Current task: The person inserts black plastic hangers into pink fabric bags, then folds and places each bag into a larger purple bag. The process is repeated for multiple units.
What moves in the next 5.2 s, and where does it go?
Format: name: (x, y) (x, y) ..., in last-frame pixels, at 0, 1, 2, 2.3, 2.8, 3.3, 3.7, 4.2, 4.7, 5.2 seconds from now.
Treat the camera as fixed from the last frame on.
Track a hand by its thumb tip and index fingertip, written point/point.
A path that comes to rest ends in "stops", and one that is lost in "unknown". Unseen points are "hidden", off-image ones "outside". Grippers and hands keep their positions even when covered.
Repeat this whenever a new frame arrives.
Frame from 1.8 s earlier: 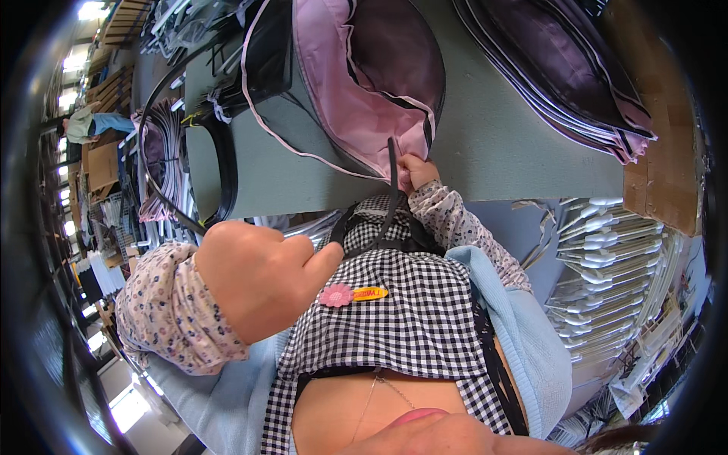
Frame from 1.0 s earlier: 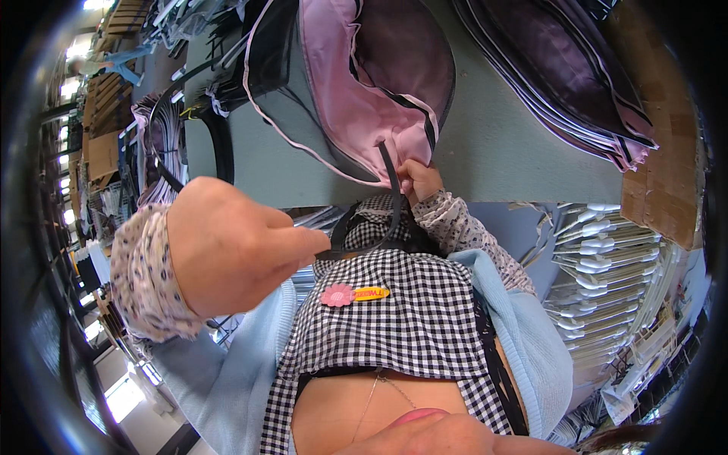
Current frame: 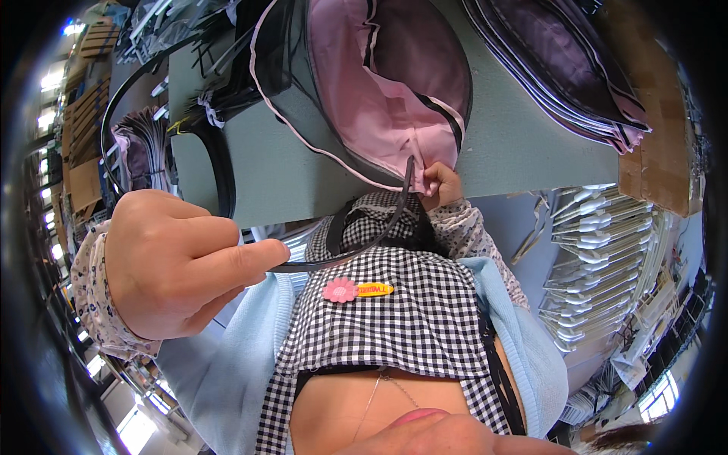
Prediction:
pink and black fabric canopy: (384, 91) (368, 78) (383, 34) outside (408, 88) (408, 88) (408, 88) (411, 79) (388, 105) (359, 124)
curved black plastic strip: (119, 191) (244, 139) (344, 7) outside outside outside outside outside outside outside
U-shaped black plastic strip: hidden hidden hidden hidden (283, 24) (355, 154) (331, 164) (210, 152) (215, 148) (208, 155)
left hand: (240, 273)/(265, 255) (348, 159)/(356, 140) (285, 101)/(309, 90) (317, 93)/(329, 74) (273, 47)/(266, 40) (320, 148)/(320, 142) (222, 148)/(228, 134) (267, 167)/(269, 168) (276, 170)/(272, 162) (250, 180)/(262, 175)
right hand: (421, 168)/(424, 176) (355, 214)/(350, 183) outside (495, 27)/(536, 6) (424, 182)/(425, 165) (445, 82)/(450, 75) (447, 70)/(436, 55) (340, 148)/(334, 141) (351, 125)/(346, 117) (456, 44)/(451, 43)

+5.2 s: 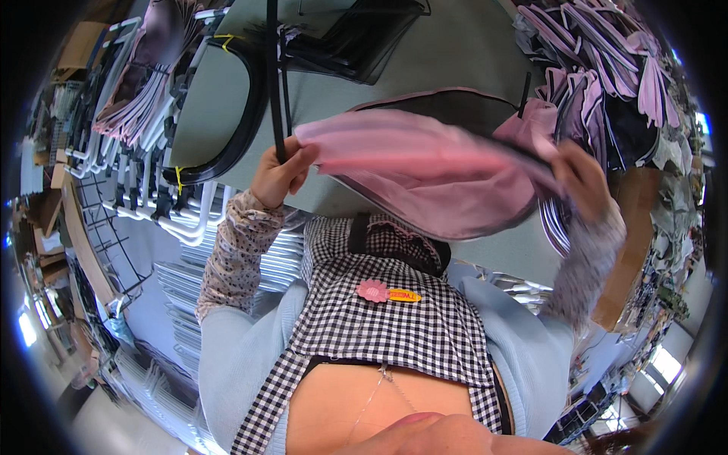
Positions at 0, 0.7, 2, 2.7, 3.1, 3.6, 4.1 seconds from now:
pink and black fabric canopy: (432, 165) (454, 160) (478, 171) (446, 159) (464, 166) (456, 174) (435, 170)
curved black plastic strip: (524, 93) hidden (532, 106) (514, 111) (508, 111) (513, 113) (497, 95)
U-shaped black plastic strip: (282, 91) (292, 108) (230, 141) (338, 192) (302, 82) (341, 164) (376, 193)
left hand: (312, 149)/(321, 150) (356, 122)/(363, 132) (250, 234)/(237, 230) (346, 217)/(335, 186) (399, 205)/(391, 194) (346, 179)/(331, 177) (359, 205)/(334, 204)
right hand: (551, 171)/(545, 165) (426, 176)/(440, 166) (479, 213)/(477, 193) (379, 200)/(380, 183) (424, 208)/(424, 201) (476, 209)/(468, 212) (459, 189)/(478, 194)

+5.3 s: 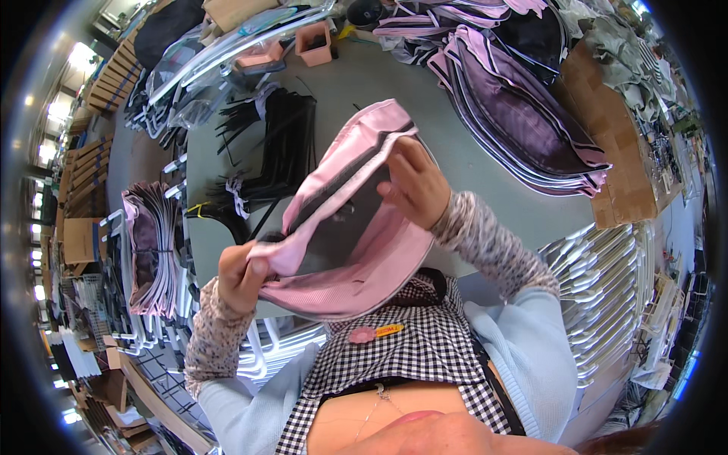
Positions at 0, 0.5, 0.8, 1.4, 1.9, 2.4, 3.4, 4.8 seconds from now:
pink and black fabric canopy: (347, 222) (355, 255) (376, 237) (380, 209) (403, 221) (435, 234) (404, 54) hidden
U-shaped black plastic strip: (264, 222) (268, 376) (276, 195) (396, 213) (490, 230) (507, 278) hidden hidden
left hand: (262, 262)/(279, 249) (281, 367)/(263, 349) (316, 297)/(304, 285) (349, 229)/(344, 217) (405, 300)/(373, 283) (426, 324)/(406, 294) (364, 131)/(366, 106) (415, 220)/(406, 208)
right hand: (380, 192)/(379, 155) (389, 239)/(378, 177) (387, 303)/(395, 241) (411, 198)/(429, 171) (475, 247)/(494, 213) (494, 292)/(509, 262) (510, 194)/(514, 179) (540, 128)/(545, 118)

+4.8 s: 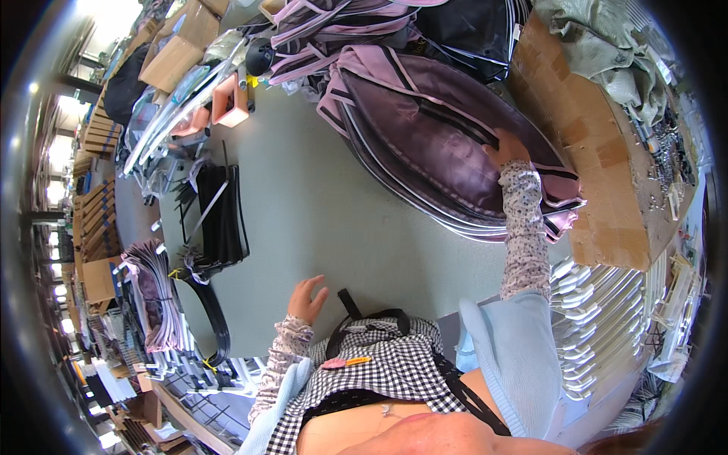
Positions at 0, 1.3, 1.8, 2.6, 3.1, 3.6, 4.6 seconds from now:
pink and black fabric canopy: (449, 142) (360, 234) (347, 223) (310, 260) (303, 264) (285, 284) (267, 300)
curved black plastic strip: hidden hidden (227, 292) (186, 378) (198, 390) (219, 284) hidden
left hand: (326, 288)/(321, 274) (231, 281)/(238, 278) (217, 290)/(212, 291) (236, 403)/(242, 395) (256, 417)/(269, 405) (285, 337)/(282, 331) (213, 350)/(219, 335)
right hand: (483, 147)/(491, 130) (522, 158)/(527, 156) (394, 288)/(438, 266) (358, 303)/(351, 300) (339, 303)/(334, 308) (307, 342)/(309, 334) (251, 293)/(266, 277)

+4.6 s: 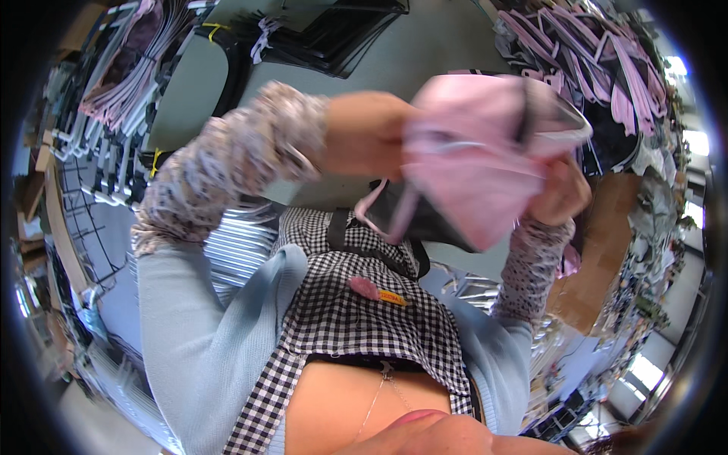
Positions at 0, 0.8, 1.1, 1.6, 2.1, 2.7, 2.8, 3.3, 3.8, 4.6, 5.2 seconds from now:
pink and black fabric canopy: (483, 159) (565, 140) (473, 152) (447, 151) (447, 151) (447, 151) (447, 151) (429, 161) (401, 166) (427, 164) (438, 168)
curved black plastic strip: hidden (473, 57) hidden hidden hidden (515, 88) (515, 88) (489, 93) (482, 103) (486, 104) (488, 103)
U-shaped black plastic strip: hidden hidden hidden (329, 23) (299, 93) (255, 202) (282, 213) (302, 176) (264, 142) (293, 116) (214, 130)
left hand: (423, 151)/(435, 141) (473, 183)/(492, 170) (372, 141)/(380, 125) (292, 8)/(288, 10) (317, 57)/(334, 66) (271, 176)/(276, 177) (288, 194)/(291, 189) (336, 207)/(337, 196) (285, 160)/(291, 158) (287, 129)/(294, 143) (243, 189)/(236, 185)
right hand: (541, 159)/(537, 156) (582, 197)/(608, 192) (415, 208)/(433, 188) (425, 252)/(417, 247) (476, 126)/(493, 100) (392, 170)/(415, 125) (371, 185)/(368, 157) (372, 193)/(368, 176) (515, 161)/(506, 145) (421, 161)/(434, 154) (460, 173)/(454, 159)

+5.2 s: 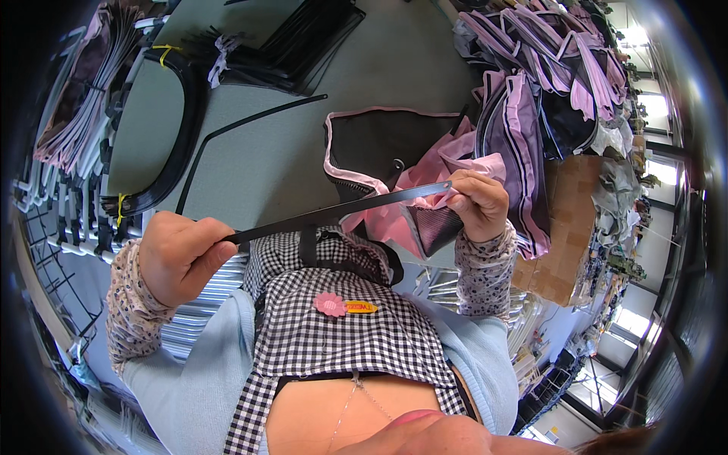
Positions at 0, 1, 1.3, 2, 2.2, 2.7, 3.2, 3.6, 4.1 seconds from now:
pink and black fabric canopy: (409, 182) (394, 182) (400, 185) (399, 179) (423, 183) (389, 158) (367, 172) (363, 201) (376, 185)
curved black plastic strip: (460, 119) (492, 160) (461, 134) (466, 136) (456, 136) (463, 116) hidden hidden hidden
U-shaped black plastic strip: (188, 188) (366, 216) (239, 141) (366, 209) (357, 196) (333, 160) (308, 124) (383, 76) (305, 135)
left hand: (233, 249)/(223, 245) (344, 224)/(327, 218) (277, 167)/(250, 157) (374, 144)/(415, 117) (419, 209)/(454, 153) (363, 182)/(357, 168) (278, 277)/(262, 202) (272, 313)/(243, 247) (269, 198)/(252, 174)
right hand: (443, 202)/(436, 187) (398, 235)/(407, 228) (470, 222)/(478, 221) (406, 209)/(413, 201) (370, 219)/(376, 203) (250, 248)/(237, 237) (456, 177)/(476, 133) (456, 222)/(488, 165) (427, 227)/(473, 193)

